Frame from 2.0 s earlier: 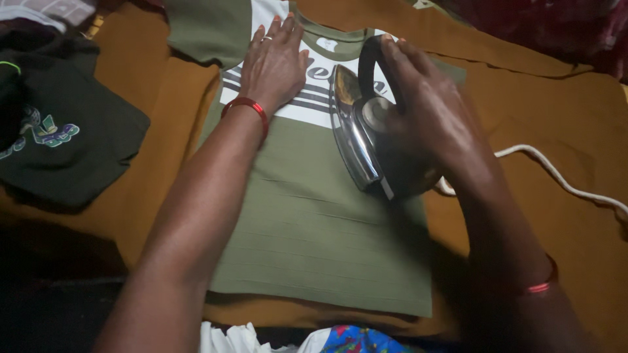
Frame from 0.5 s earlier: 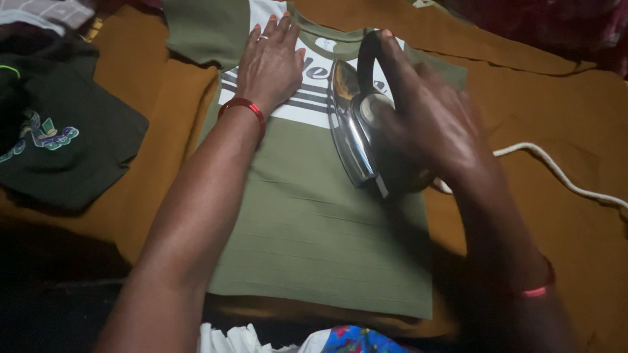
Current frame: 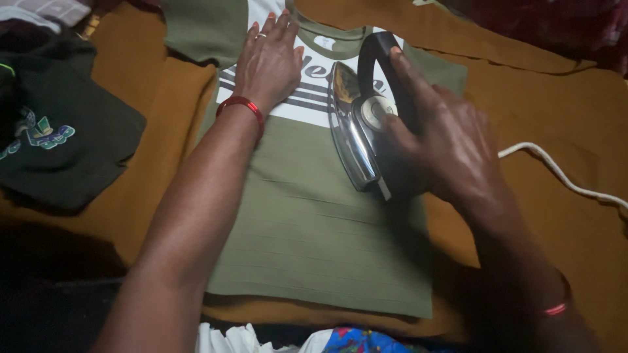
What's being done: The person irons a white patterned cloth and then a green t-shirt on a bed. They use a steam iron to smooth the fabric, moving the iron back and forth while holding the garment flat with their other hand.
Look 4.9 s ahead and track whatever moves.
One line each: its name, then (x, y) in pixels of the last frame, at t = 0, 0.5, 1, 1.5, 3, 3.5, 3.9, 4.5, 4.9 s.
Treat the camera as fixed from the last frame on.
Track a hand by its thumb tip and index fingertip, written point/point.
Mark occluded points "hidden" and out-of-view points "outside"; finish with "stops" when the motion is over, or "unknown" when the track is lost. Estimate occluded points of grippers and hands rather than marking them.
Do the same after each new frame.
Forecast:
chrome iron with black handle: (378, 125) (391, 97) (392, 87) (385, 117) (361, 112) (349, 93) (355, 113) (329, 73) (318, 50)
left hand: (300, 50)/(293, 21) (299, 49)/(293, 20) (300, 49)/(294, 20) (300, 49)/(293, 21) (300, 48)/(293, 20) (298, 46)/(292, 19) (294, 44)/(287, 16) (278, 42)/(277, 9) (269, 41)/(270, 3)
right hand: (384, 124)/(403, 51) (400, 85)/(425, 21) (398, 76)/(424, 9) (396, 118)/(412, 44) (374, 113)/(373, 33) (361, 96)/(360, 15) (369, 117)/(366, 33) (339, 69)/outside (326, 37)/(327, 3)

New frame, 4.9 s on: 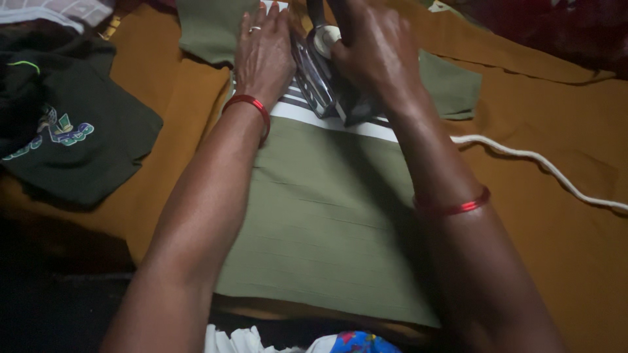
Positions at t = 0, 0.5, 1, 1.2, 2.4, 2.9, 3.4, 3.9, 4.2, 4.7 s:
chrome iron with black handle: (329, 53) (330, 49) (349, 105) (351, 108) (352, 92) (392, 137) (413, 120) (413, 97) (418, 114) (415, 103)
left hand: (280, 45)/(282, 7) (282, 42)/(278, 15) (296, 48)/(280, 14) (289, 42)/(280, 13) (283, 42)/(281, 19) (279, 42)/(278, 22) (301, 44)/(297, 23) (317, 59)/(310, 29) stops
right hand: (337, 41)/(339, 7) (331, 33)/outside (355, 107)/(361, 30) (367, 111)/(364, 34) (359, 94)/(364, 12) (404, 140)/(413, 70) (419, 113)/(449, 47) (421, 88)/(450, 18) (426, 108)/(454, 43) (423, 95)/(450, 28)

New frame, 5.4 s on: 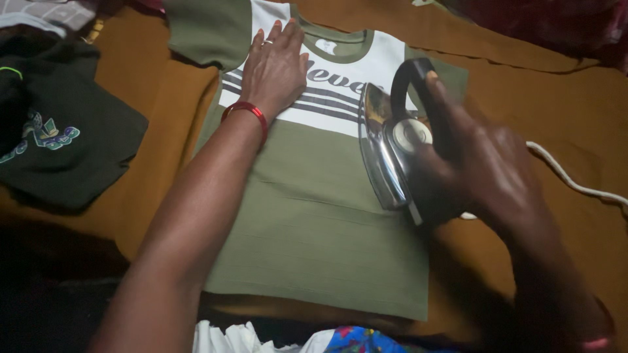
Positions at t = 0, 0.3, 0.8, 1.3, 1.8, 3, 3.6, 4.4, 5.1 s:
chrome iron with black handle: (410, 147) (410, 159) (394, 125) (390, 134) (367, 132) (334, 84) (350, 156) (331, 203) (392, 155)
left hand: (304, 57)/(298, 29) (305, 57)/(298, 29) (302, 56)/(296, 29) (301, 54)/(296, 26) (296, 49)/(292, 23) (283, 40)/(280, 18) (284, 50)/(277, 21) (275, 43)/(281, 25) (274, 42)/(280, 24)
right hand: (416, 151)/(438, 76) (425, 170)/(442, 92) (408, 125)/(422, 55) (401, 136)/(404, 68) (379, 138)/(370, 63) (342, 82)/outside (372, 163)/(354, 90) (370, 217)/(325, 145) (412, 160)/(411, 97)

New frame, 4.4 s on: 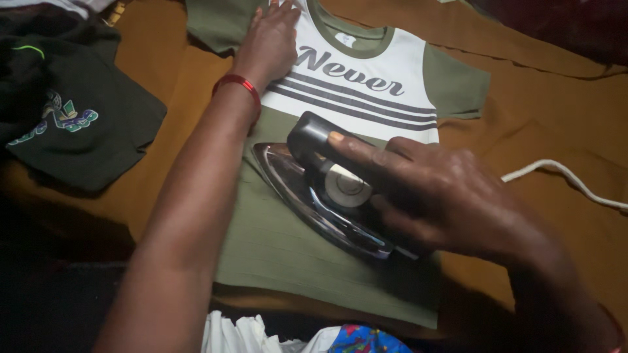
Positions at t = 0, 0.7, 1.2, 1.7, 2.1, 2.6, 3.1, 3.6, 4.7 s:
chrome iron with black handle: (343, 194) (407, 148) (425, 112) (432, 83) (436, 110) (436, 101) (431, 93) (423, 124) (392, 110)
left hand: (290, 31)/(297, 13) (289, 31)/(296, 13) (288, 31)/(296, 10) (287, 31)/(296, 9) (287, 30)/(296, 9) (298, 33)/(301, 13) (329, 58)/(327, 33) (329, 57)/(326, 31) (312, 41)/(301, 11)
right hand: (382, 210)/(339, 134) (427, 154)/(429, 89) (436, 105)/(469, 42) (439, 73)/(475, 6) (444, 108)/(481, 42) (443, 95)/(477, 24) (439, 90)/(470, 19) (430, 121)/(460, 45) (403, 115)/(405, 33)

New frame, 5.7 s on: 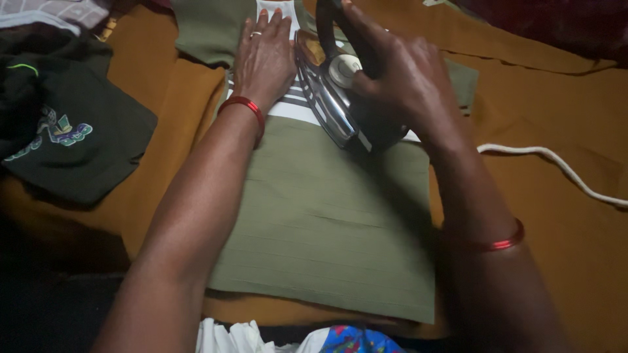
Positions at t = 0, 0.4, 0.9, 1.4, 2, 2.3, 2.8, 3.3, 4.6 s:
chrome iron with black handle: (345, 82) (344, 81) (326, 54) (333, 69) (349, 135) (346, 146) (343, 107) (359, 110) (411, 112)
left hand: (290, 44)/(285, 17) (284, 43)/(282, 12) (276, 45)/(279, 6) (283, 40)/(275, 19) (277, 45)/(273, 15) (279, 45)/(273, 15) (275, 47)/(273, 17) (297, 49)/(297, 26) (316, 65)/(313, 40)
right hand: (363, 82)/outside (356, 79)/outside (334, 41)/(334, 5) (338, 63)/outside (366, 141)/(350, 58) (366, 150)/(347, 77) (357, 107)/(351, 25) (378, 109)/(375, 31) (417, 101)/(445, 37)

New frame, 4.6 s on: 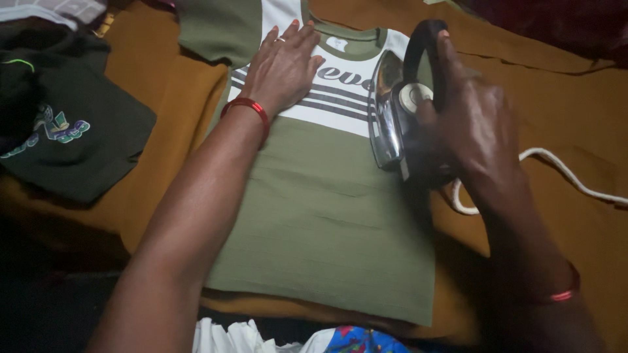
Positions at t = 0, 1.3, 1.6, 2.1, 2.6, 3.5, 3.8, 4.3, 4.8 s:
chrome iron with black handle: (414, 109) (427, 89) (423, 93) (423, 83) (424, 92) (418, 102) (415, 121) (402, 114) (399, 123)
left hand: (317, 60)/(315, 34) (315, 57)/(312, 30) (315, 58)/(311, 30) (311, 54)/(307, 25) (311, 53)/(307, 24) (311, 53)/(307, 23) (311, 54)/(307, 24) (306, 48)/(301, 20) (307, 48)/(299, 18)
right hand: (421, 98)/(450, 32) (432, 83)/(462, 9) (437, 92)/(459, 18) (430, 77)/(461, 4) (431, 86)/(462, 17) (423, 93)/(453, 24) (420, 115)/(447, 47) (409, 115)/(428, 38) (402, 122)/(418, 45)

